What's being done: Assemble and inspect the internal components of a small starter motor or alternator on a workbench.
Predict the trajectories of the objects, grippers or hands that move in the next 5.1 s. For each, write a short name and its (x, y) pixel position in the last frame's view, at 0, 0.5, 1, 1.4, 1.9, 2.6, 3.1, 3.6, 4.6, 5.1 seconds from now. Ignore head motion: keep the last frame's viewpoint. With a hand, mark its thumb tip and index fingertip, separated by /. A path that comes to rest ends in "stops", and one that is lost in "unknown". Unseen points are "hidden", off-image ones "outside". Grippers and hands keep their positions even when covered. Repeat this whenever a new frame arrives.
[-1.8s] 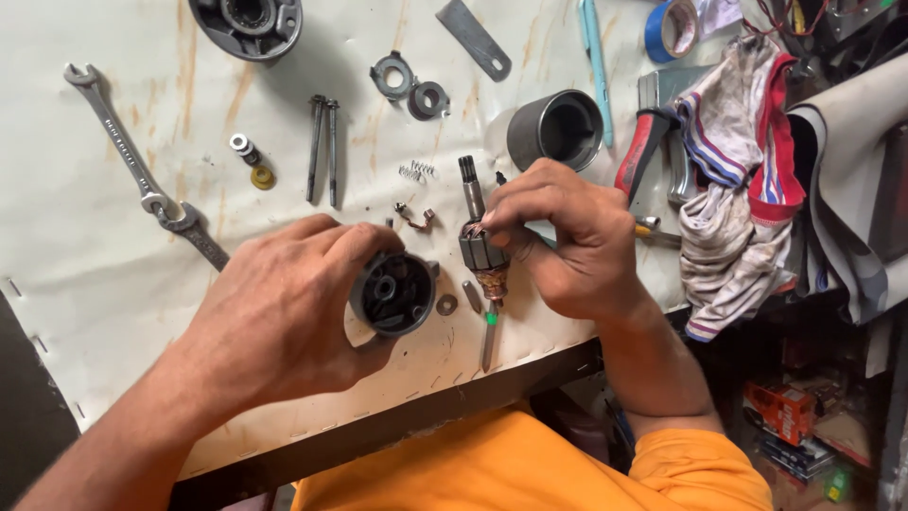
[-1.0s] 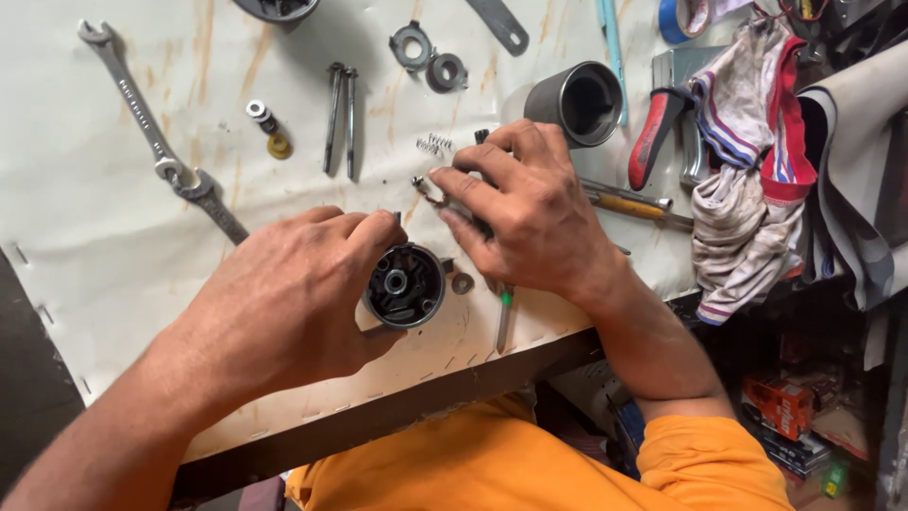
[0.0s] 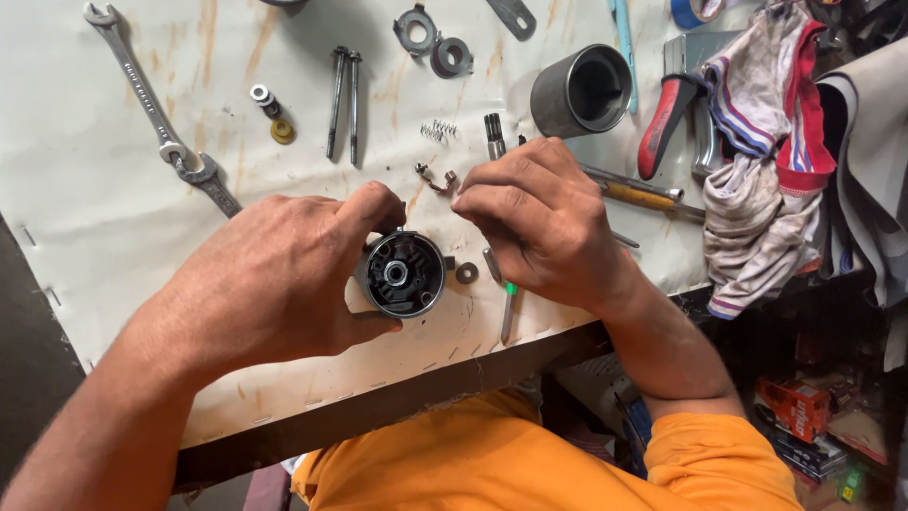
round metal motor end housing: (402, 274) (402, 281) (399, 287) (403, 283) (401, 287) (405, 302) (405, 296) (412, 292) (446, 324) (443, 332)
black ring-shaped brush holder: (402, 277) (403, 284) (399, 288) (401, 284) (400, 288) hidden hidden (410, 294) (446, 328) (442, 334)
left hand: (387, 328)/(366, 229) (389, 340)/(375, 234) (374, 331)/(375, 251) (382, 337)/(374, 244) (384, 335)/(376, 250) (369, 331)/(373, 280) (376, 332)/(381, 262) (389, 325)/(380, 257) (416, 387)/(441, 259) (420, 405)/(455, 269)
right hand: (466, 209)/(465, 201) (436, 265)/(432, 238) (419, 264)/(424, 239) (419, 258)/(424, 234) (424, 283)/(418, 261) (414, 288)/(424, 267) (421, 292)/(433, 271) (451, 237)/(440, 214) (460, 281)/(455, 263) (470, 280)/(453, 269)

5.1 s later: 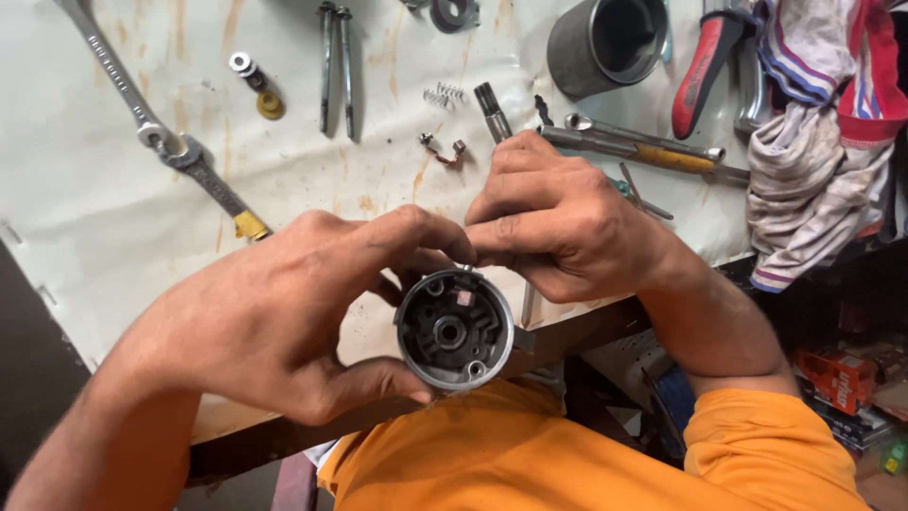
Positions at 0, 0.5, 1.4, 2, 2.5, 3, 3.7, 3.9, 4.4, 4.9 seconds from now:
round metal motor end housing: (454, 329) (436, 270) (433, 264) (439, 277) (424, 290) (446, 368) (458, 342) (455, 337) (459, 343) (463, 345)
black ring-shaped brush holder: (453, 331) (435, 272) (487, 299) (529, 321) (486, 332) hidden hidden hidden hidden hidden
left hand: (431, 410)/(465, 257) (418, 327)/(439, 214) (416, 311)/(442, 218) (420, 332)/(441, 219) (402, 356)/(422, 247) (389, 429)/(484, 294) (405, 408)/(490, 272) (397, 400)/(478, 302) (401, 409)/(484, 312) (409, 408)/(490, 305)
right hand: (485, 265)/(465, 254) (518, 240)/(507, 232) (464, 308)/(448, 280) (560, 329)/(525, 285) (515, 373)/(500, 340) (536, 247)/(522, 221) (490, 249)/(492, 264) (490, 250)/(494, 269) (492, 252)/(487, 267) (493, 257)/(478, 263)

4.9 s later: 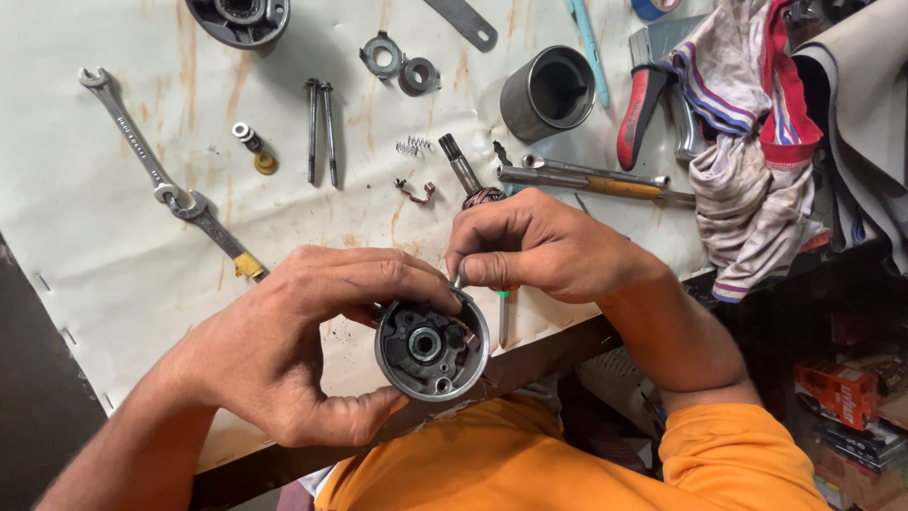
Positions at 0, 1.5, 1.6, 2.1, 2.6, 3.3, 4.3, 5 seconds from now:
round metal motor end housing: (431, 343) (421, 311) (421, 307) (430, 313) (430, 333) (432, 361) (334, 198) (369, 222)
left hand: (386, 402)/(452, 307) (418, 367)/(433, 256) (417, 359)/(427, 254) (421, 369)/(443, 265) (396, 394)/(450, 284) (381, 429)/(458, 307) (358, 254)/(320, 135) (371, 286)/(361, 165)
right hand: (466, 274)/(456, 281) (446, 303)/(458, 267) (439, 306)/(447, 273) (460, 292)/(467, 274) (488, 257)/(472, 237) (466, 293)/(456, 281) (484, 350)/(459, 332) (448, 391)/(427, 327)

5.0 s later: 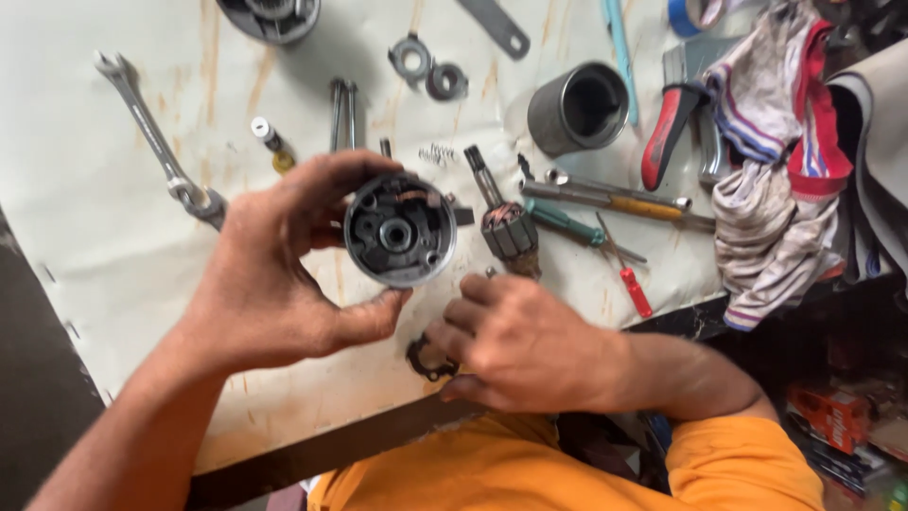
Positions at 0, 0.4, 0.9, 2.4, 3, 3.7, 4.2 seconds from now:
round metal motor end housing: (400, 230) (414, 265) (429, 284) (430, 271) (440, 256) (440, 270) (443, 274)
black ring-shaped brush holder: (431, 356) (459, 357) (441, 279) (442, 281) (464, 293) (455, 272) (451, 275)
left hand: (396, 294)/(397, 174) (392, 322)/(427, 212) (410, 332)/(449, 247) (427, 323)/(418, 225) (435, 302)/(421, 211) (446, 316)/(428, 220) (444, 320)/(435, 222)
right hand: (458, 400)/(441, 335) (483, 388)/(466, 329) (465, 317)/(446, 261) (458, 327)/(456, 257) (471, 321)/(473, 257) (480, 303)/(471, 236) (481, 309)/(458, 246)

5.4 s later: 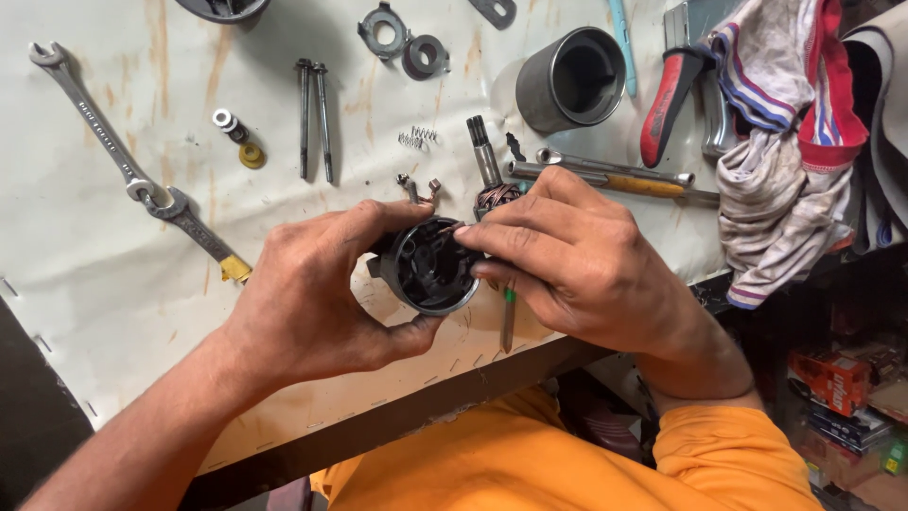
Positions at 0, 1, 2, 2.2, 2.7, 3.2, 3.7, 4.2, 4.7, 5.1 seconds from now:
black ring-shaped brush holder: (438, 267) (435, 272) (425, 271) (423, 273) (424, 280) (424, 276) (422, 277) (427, 270) stops
left hand: (434, 314)/(423, 211) (427, 321)/(424, 221) (424, 321)/(415, 227) (421, 323)/(414, 230) (421, 328)/(420, 235) (417, 334)/(422, 236) (415, 327)/(415, 230) (420, 320)/(418, 222) (426, 313)/(429, 223) (420, 318)/(426, 225)
right hand: (474, 280)/(464, 233) (463, 277)/(461, 247) (471, 301)/(438, 287) (477, 296)/(442, 284) (452, 282)/(439, 262) (431, 318)/(413, 290) (444, 311)/(443, 276) (502, 272)/(493, 243) (494, 301)/(466, 266) (470, 313)/(453, 275)

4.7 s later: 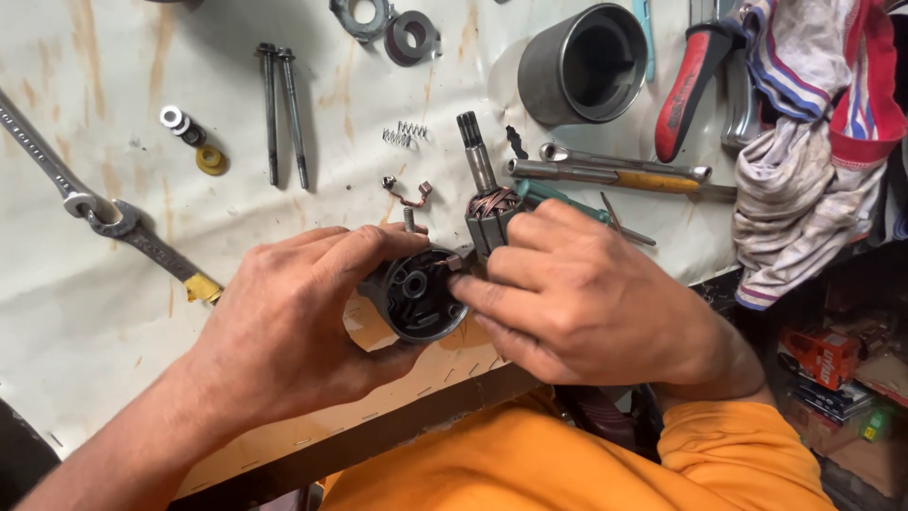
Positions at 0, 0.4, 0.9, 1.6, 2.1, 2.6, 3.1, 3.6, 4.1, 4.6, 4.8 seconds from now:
round metal motor end housing: (421, 292) (416, 292) (403, 291) (350, 294) (364, 299) (363, 306) (370, 313) (370, 312) (362, 309) (364, 300) (364, 301)
black ring-shaped brush holder: (421, 292) (416, 292) (402, 291) (350, 296) (362, 300) (362, 310) (369, 315) (369, 313) (362, 309) (363, 301) (364, 301)
left hand: (414, 338)/(417, 245) (407, 343)/(414, 246) (396, 345)/(392, 246) (337, 352)/(330, 245) (358, 354)/(337, 240) (354, 367)/(336, 262) (366, 362)/(335, 282) (365, 356)/(330, 288) (344, 359)/(332, 269) (354, 352)/(331, 262) (361, 349)/(335, 264)
right hand: (487, 326)/(458, 289) (462, 339)/(443, 298) (575, 191)/(551, 171) (562, 220)/(551, 185) (497, 266)/(504, 233) (410, 293)/(392, 252) (404, 293)/(398, 267) (396, 317)/(389, 294) (628, 186)/(651, 177) (544, 241)/(537, 218) (540, 242)/(542, 221)

